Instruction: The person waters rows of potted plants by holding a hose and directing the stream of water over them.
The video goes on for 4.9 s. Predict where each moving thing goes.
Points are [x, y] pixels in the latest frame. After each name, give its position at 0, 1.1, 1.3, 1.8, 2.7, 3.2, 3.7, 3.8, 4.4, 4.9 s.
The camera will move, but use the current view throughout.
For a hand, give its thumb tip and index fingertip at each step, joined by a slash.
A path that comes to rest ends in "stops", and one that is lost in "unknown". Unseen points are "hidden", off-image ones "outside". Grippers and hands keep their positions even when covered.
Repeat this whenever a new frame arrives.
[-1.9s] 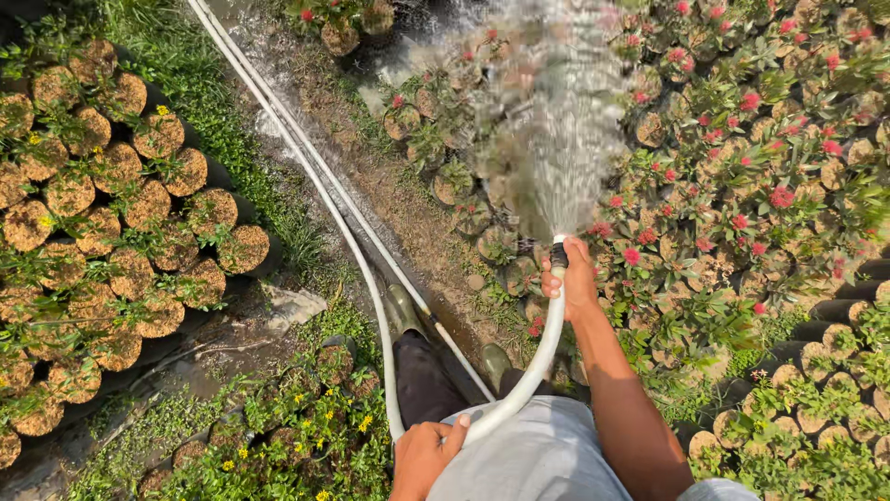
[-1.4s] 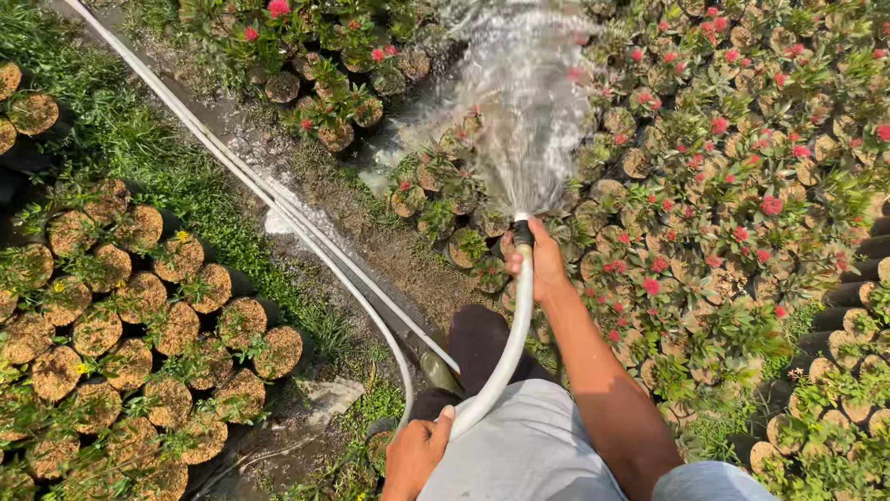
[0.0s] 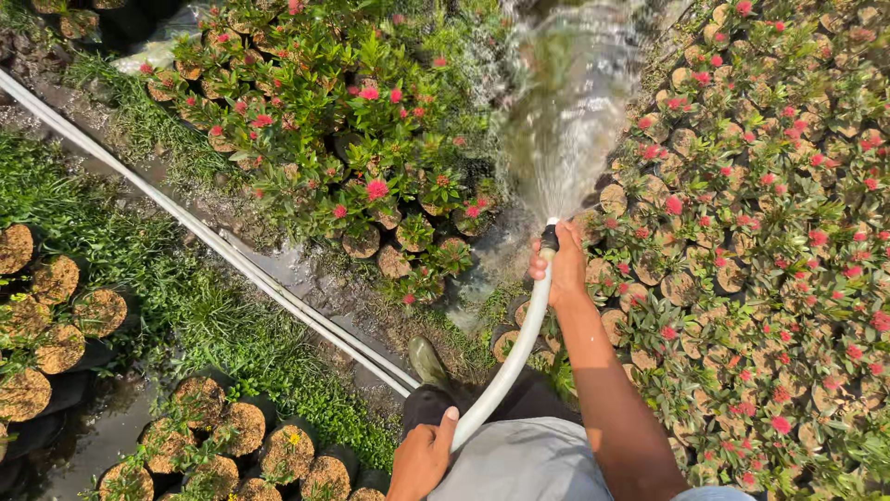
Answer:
white garden hose: [519, 355] [502, 301] [515, 289] [475, 263] [411, 211] [420, 224] [423, 251] [424, 255] [449, 269] [495, 257]
left hand: [451, 410]/[445, 449] [435, 359]/[432, 412] [442, 353]/[437, 404] [397, 311]/[390, 356] [335, 261]/[326, 312] [347, 279]/[338, 330] [352, 308]/[342, 357] [353, 314]/[343, 363] [380, 324]/[369, 371] [425, 303]/[412, 350]
right hand: [561, 225]/[555, 225] [548, 171]/[545, 169] [565, 163]/[563, 163] [550, 140]/[549, 139] [484, 94]/[486, 95] [476, 106]/[476, 107] [466, 131]/[465, 129] [465, 136]/[463, 134] [484, 159]/[480, 155] [537, 148]/[535, 147]

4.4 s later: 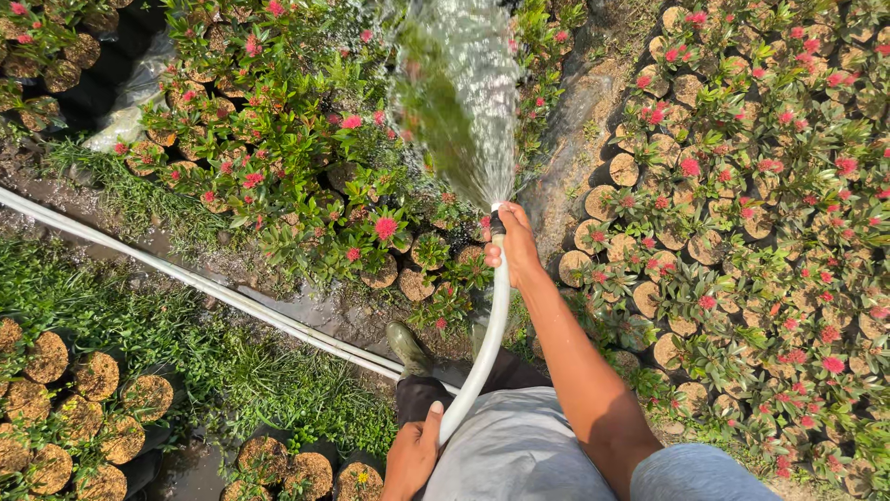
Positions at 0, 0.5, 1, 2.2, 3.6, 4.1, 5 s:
white garden hose: [492, 335] [538, 316] [563, 323] [595, 319] [617, 328] [616, 331] [611, 333]
left hand: [436, 406]/[435, 451] [478, 379]/[473, 424] [502, 383]/[493, 424] [532, 376]/[518, 417] [545, 381]/[531, 425] [545, 384]/[531, 426] [544, 376]/[529, 423]
right hand: [504, 210]/[498, 206] [557, 188]/[554, 186] [582, 199]/[578, 194] [630, 184]/[625, 183] [668, 203]/[666, 200] [665, 210]/[663, 209] [686, 206]/[683, 204]

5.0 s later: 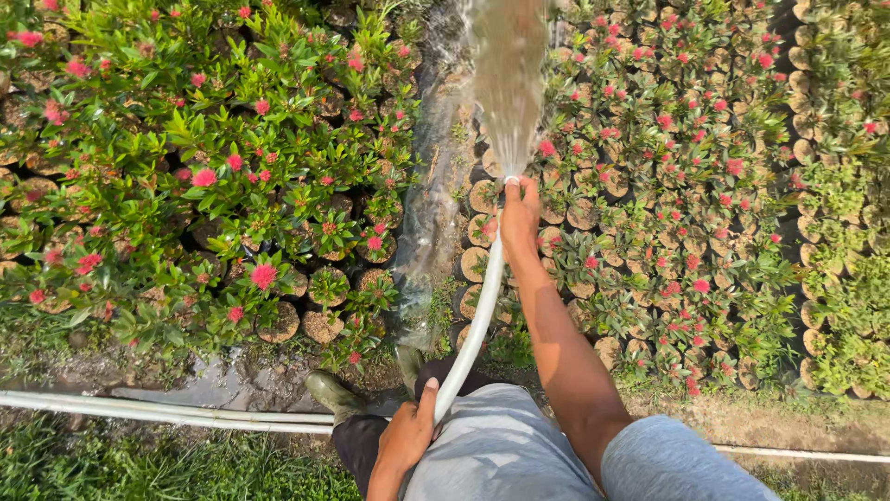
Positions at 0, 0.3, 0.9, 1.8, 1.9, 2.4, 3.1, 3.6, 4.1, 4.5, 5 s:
white garden hose: [481, 320] [485, 317] [472, 329] [412, 317] [409, 316] [396, 322] [399, 341] [400, 339] [397, 339] [396, 331] [396, 329]
left hand: [432, 382]/[432, 435] [432, 382]/[433, 438] [409, 396]/[407, 447] [374, 406]/[365, 404] [370, 407]/[361, 404] [359, 407]/[351, 403] [352, 434]/[346, 429] [356, 438]/[351, 430] [356, 437]/[350, 430] [352, 433]/[350, 423] [349, 432]/[346, 424]
right hand: [513, 182]/[511, 182] [516, 187]/[514, 187] [502, 207]/[502, 204] [464, 185]/[468, 181] [462, 184]/[465, 182] [449, 187]/[453, 186] [444, 219]/[447, 217] [453, 200]/[455, 200] [452, 193]/[455, 190] [451, 198]/[454, 195] [447, 199]/[451, 197]

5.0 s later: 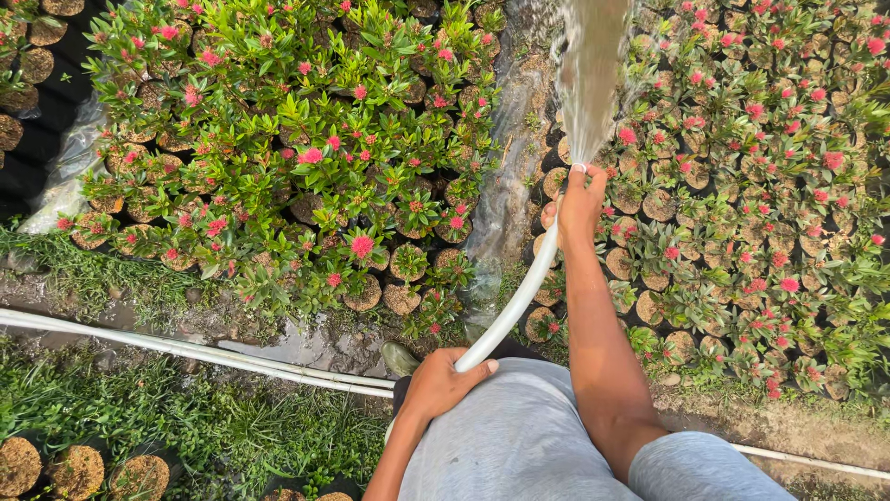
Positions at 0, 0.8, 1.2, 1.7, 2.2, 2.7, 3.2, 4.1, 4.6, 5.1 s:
white garden hose: [530, 285] [527, 295] [527, 295] [523, 300] [523, 306] [530, 287] [527, 278] [526, 277] [523, 288] [522, 291]
left hand: [495, 368]/[481, 366] [496, 377]/[480, 377] [496, 375]/[483, 378] [496, 374]/[482, 378] [500, 375]/[486, 382] [505, 361]/[490, 365] [503, 350]/[485, 351] [505, 354]/[488, 354] [503, 365]/[487, 368] [505, 369]/[489, 375]
right hand: [579, 169]/[580, 169] [569, 186]/[569, 186] [565, 188]/[567, 190] [553, 203]/[555, 205] [552, 207]/[552, 208] [568, 176]/[569, 178] [569, 162]/[567, 163] [564, 158]/[564, 158] [556, 170]/[555, 170] [547, 182]/[547, 181]

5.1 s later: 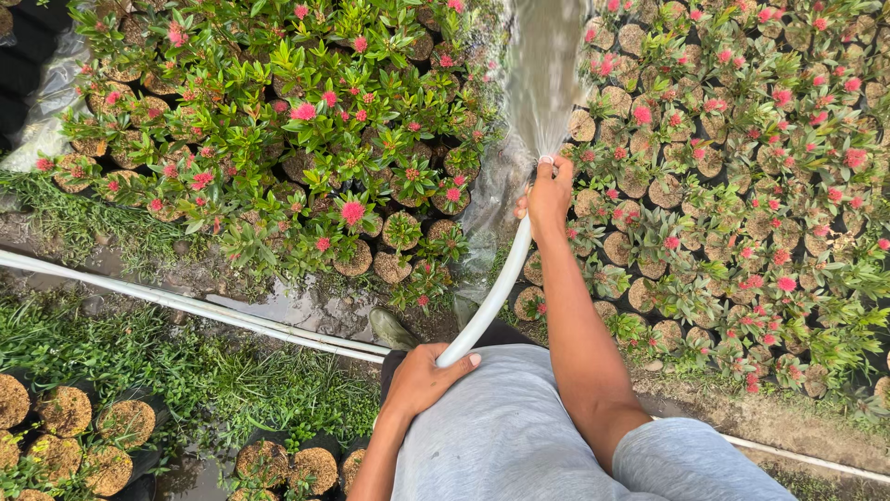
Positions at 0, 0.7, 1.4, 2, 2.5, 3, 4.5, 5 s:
white garden hose: [506, 280] [509, 272] [532, 265] [560, 275] [535, 277] [440, 271] [307, 273] [290, 289]
left hand: [479, 361]/[464, 362] [487, 350]/[471, 358] [517, 333]/[499, 342] [551, 345]/[529, 349] [517, 352]/[500, 354] [398, 358]/[395, 356] [266, 359]/[276, 365] [254, 377]/[269, 380]
right hand: [546, 164]/[545, 162] [540, 161]/[539, 161] [556, 163]/[555, 163] [579, 170]/[579, 172] [567, 166]/[567, 166] [473, 162]/[472, 162] [332, 144]/[331, 143] [303, 161]/[301, 161]

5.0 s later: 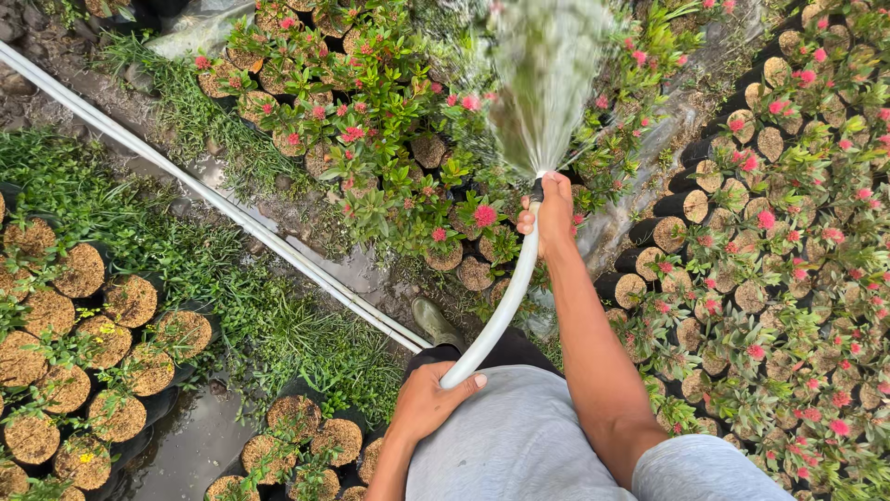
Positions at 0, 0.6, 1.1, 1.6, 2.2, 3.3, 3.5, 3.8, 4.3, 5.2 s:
white garden hose: [512, 299] [491, 312] [481, 332] [524, 353] [622, 355] [704, 368] [717, 361] [739, 349] [755, 362] [704, 435]
left hand: [486, 381]/[473, 381] [472, 394]/[460, 390] [468, 415]/[456, 426] [523, 433]/[507, 441] [638, 441]/[611, 441] [731, 457]/[697, 454] [742, 450]/[708, 448] [759, 445]/[720, 435] [779, 464]/[735, 448] outside
right hand: [547, 178]/[543, 177] [510, 192]/[507, 193] [483, 216]/[479, 215] [518, 226]/[514, 227] [607, 222]/[598, 222] [681, 237]/[672, 235] [704, 228]/[696, 226] [741, 221]/[732, 217] [753, 238]/[742, 237] [682, 303]/[675, 303]

